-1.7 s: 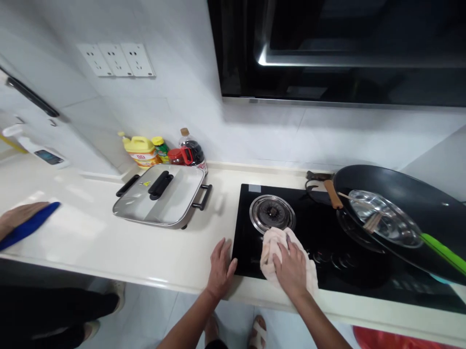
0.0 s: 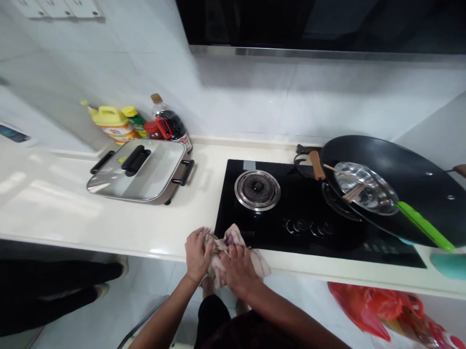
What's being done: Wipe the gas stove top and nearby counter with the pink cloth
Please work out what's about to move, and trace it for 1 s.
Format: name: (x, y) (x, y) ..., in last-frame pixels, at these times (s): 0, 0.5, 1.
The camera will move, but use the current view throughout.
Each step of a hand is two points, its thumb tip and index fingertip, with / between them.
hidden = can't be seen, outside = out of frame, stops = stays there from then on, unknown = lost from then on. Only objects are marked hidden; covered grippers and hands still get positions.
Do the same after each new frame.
pink cloth: (233, 256) (217, 244) (215, 248)
left hand: (209, 239)/(208, 231) (217, 255)/(216, 238) (240, 266)/(233, 235)
right hand: (220, 269)/(221, 253) (231, 246)/(227, 234) (271, 242)/(270, 232)

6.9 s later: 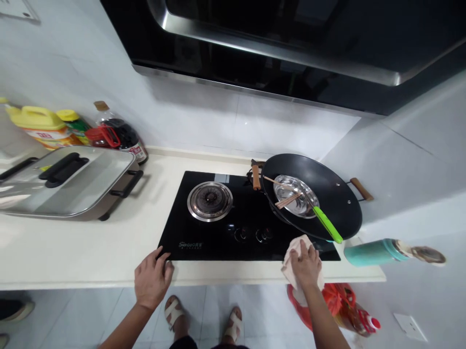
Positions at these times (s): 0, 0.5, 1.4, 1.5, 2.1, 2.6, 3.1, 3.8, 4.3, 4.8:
pink cloth: (301, 262) (295, 258) (227, 231) (226, 236) (230, 224) (246, 202) (242, 198) (237, 194) (200, 175) (173, 192)
left hand: (167, 262)/(168, 254) (167, 262)/(168, 255) (165, 267)/(169, 257) (160, 266)/(165, 255) (122, 245)/(126, 237) (123, 244)/(126, 237) (123, 243)/(125, 237) (122, 247)/(125, 239) stops
right hand: (293, 249)/(301, 240) (280, 248)/(287, 237) (220, 220)/(224, 213) (216, 229)/(222, 220) (223, 217)/(233, 208) (239, 203)/(244, 192) unknown

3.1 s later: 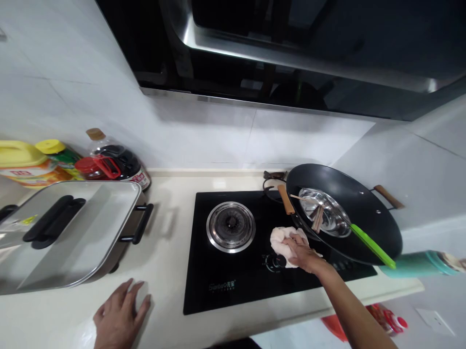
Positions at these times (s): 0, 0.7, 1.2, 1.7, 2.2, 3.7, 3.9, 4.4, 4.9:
pink cloth: (264, 216) (258, 212) (215, 195) (189, 219) (249, 190) (180, 199) (186, 198) (178, 282) (190, 256)
left hand: (144, 297)/(142, 284) (142, 301)/(142, 287) (144, 304)/(141, 290) (143, 304)/(141, 291) (145, 304)/(141, 291) (145, 307)/(137, 287) (145, 307)/(139, 287) (151, 307)/(140, 286) (149, 304)/(141, 287)

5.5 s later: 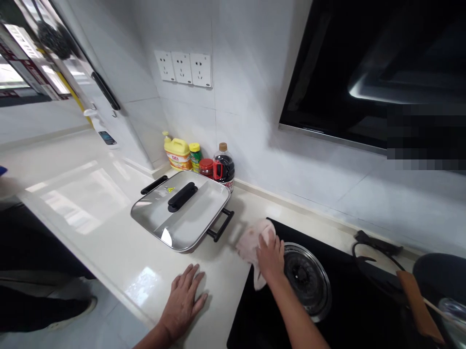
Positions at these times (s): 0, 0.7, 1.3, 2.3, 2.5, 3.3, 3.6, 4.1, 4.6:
pink cloth: (258, 248) (241, 287) (250, 258) (223, 279) (240, 234) (306, 225) (331, 234) (268, 233) (268, 236)
left hand: (203, 292)/(204, 275) (205, 292)/(204, 274) (205, 293)/(204, 275) (208, 304)/(206, 274) (205, 298)/(204, 271) (200, 291)/(204, 269) (201, 291)/(204, 269) (203, 292)/(203, 270) (199, 290)/(202, 269)
right hand: (259, 248)/(261, 236) (243, 279)/(240, 273) (268, 241)/(269, 232) (205, 296)/(204, 275) (226, 235)/(226, 223) (306, 225)/(308, 221) (325, 229)/(334, 229) (256, 231)/(262, 223) (262, 242)/(262, 228)

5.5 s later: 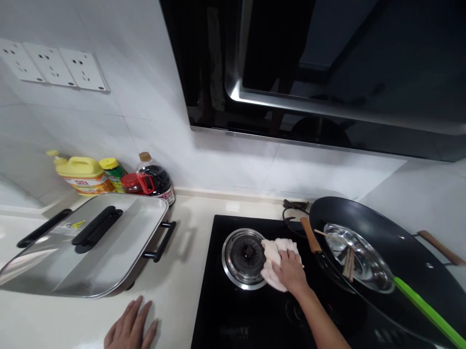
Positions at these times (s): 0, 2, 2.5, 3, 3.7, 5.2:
pink cloth: (280, 262) (287, 264) (278, 236) (301, 266) (287, 273) (217, 272)
right hand: (275, 263)/(279, 255) (279, 254)/(283, 243) (264, 225)/(266, 218) (285, 252)/(288, 242) (273, 261)/(276, 254) (259, 297)/(259, 285)

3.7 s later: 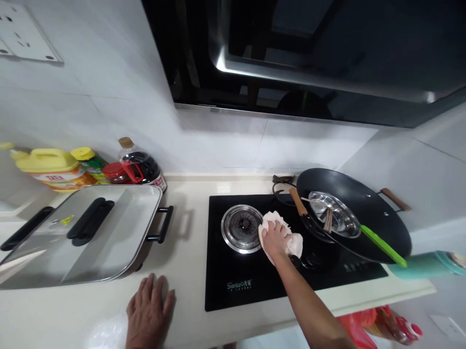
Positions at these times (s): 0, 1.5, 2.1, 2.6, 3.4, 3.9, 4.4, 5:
pink cloth: (278, 237) (218, 245) (217, 210) (244, 197) (241, 200) (225, 210) (224, 243) (231, 261)
left hand: (168, 295)/(162, 280) (207, 268)/(204, 250) (224, 217)/(222, 202) (249, 211)/(252, 191) (245, 209)/(244, 195) (228, 221)/(226, 207) (234, 258)/(229, 244) (248, 264)/(240, 244)
right hand: (266, 229)/(268, 223) (257, 258)/(255, 250) (257, 262)/(257, 251) (257, 262)/(258, 251) (259, 262)/(260, 251) stops

